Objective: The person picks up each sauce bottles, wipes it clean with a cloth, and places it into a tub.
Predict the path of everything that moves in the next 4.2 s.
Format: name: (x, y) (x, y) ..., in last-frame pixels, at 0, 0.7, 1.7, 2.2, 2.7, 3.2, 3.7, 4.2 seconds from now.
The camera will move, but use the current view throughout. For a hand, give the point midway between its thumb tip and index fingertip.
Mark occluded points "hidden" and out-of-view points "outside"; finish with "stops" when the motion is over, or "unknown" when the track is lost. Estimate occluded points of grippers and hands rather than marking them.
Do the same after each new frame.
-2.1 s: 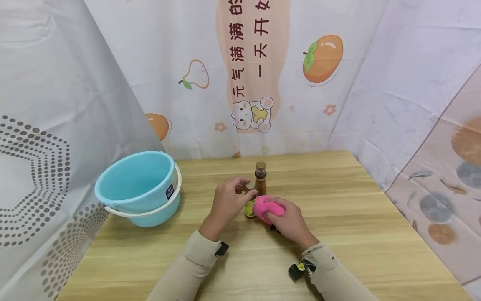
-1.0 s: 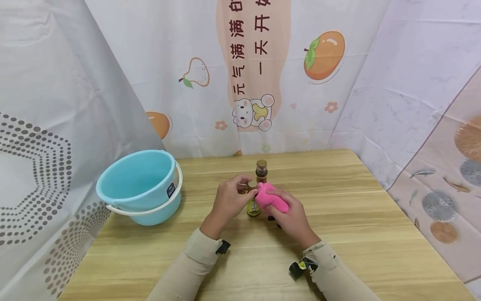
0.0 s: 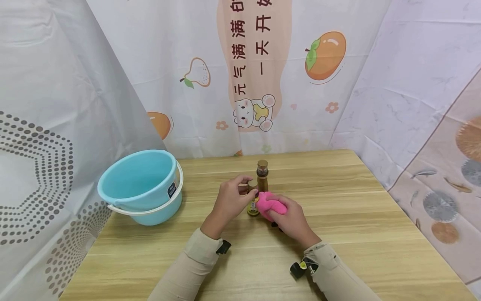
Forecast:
pink cloth: (269, 205) (269, 206) (272, 197) (271, 199) (271, 203) (269, 207) (271, 201) (274, 195)
right hand: (265, 207) (265, 208) (268, 199) (267, 202) (266, 205) (266, 210) (267, 202) (269, 198)

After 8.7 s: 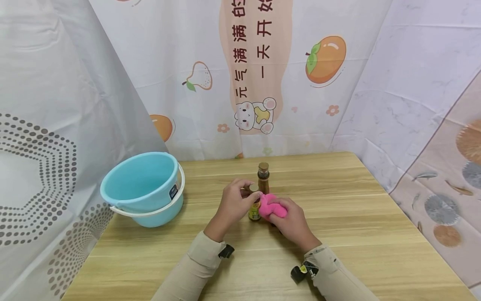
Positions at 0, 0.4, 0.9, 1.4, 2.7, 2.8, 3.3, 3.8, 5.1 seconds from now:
pink cloth: (271, 207) (271, 207) (274, 200) (278, 196) (274, 203) (273, 204) (272, 208) (272, 207) (275, 200)
right hand: (266, 211) (267, 211) (270, 204) (273, 200) (269, 207) (269, 208) (268, 212) (268, 213) (269, 205)

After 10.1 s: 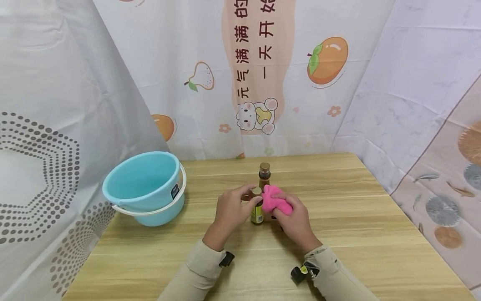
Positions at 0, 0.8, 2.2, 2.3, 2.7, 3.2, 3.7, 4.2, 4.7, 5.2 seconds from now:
right hand: (271, 205) (271, 203) (268, 209) (268, 209) (267, 214) (268, 215) (269, 213) (271, 205) (274, 199) (272, 200)

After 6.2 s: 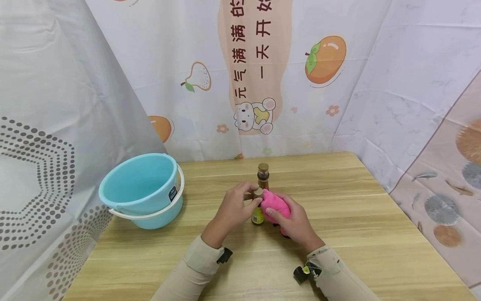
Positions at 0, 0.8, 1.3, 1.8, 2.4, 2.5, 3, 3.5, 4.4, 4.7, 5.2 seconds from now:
pink cloth: (274, 206) (274, 209) (274, 211) (274, 212) (274, 210) (274, 209) (276, 204) (275, 205) (275, 207) (274, 210) (270, 214)
right hand: (268, 204) (265, 209) (266, 213) (267, 216) (267, 212) (267, 210) (268, 204) (268, 203) (266, 206) (266, 209) (260, 216)

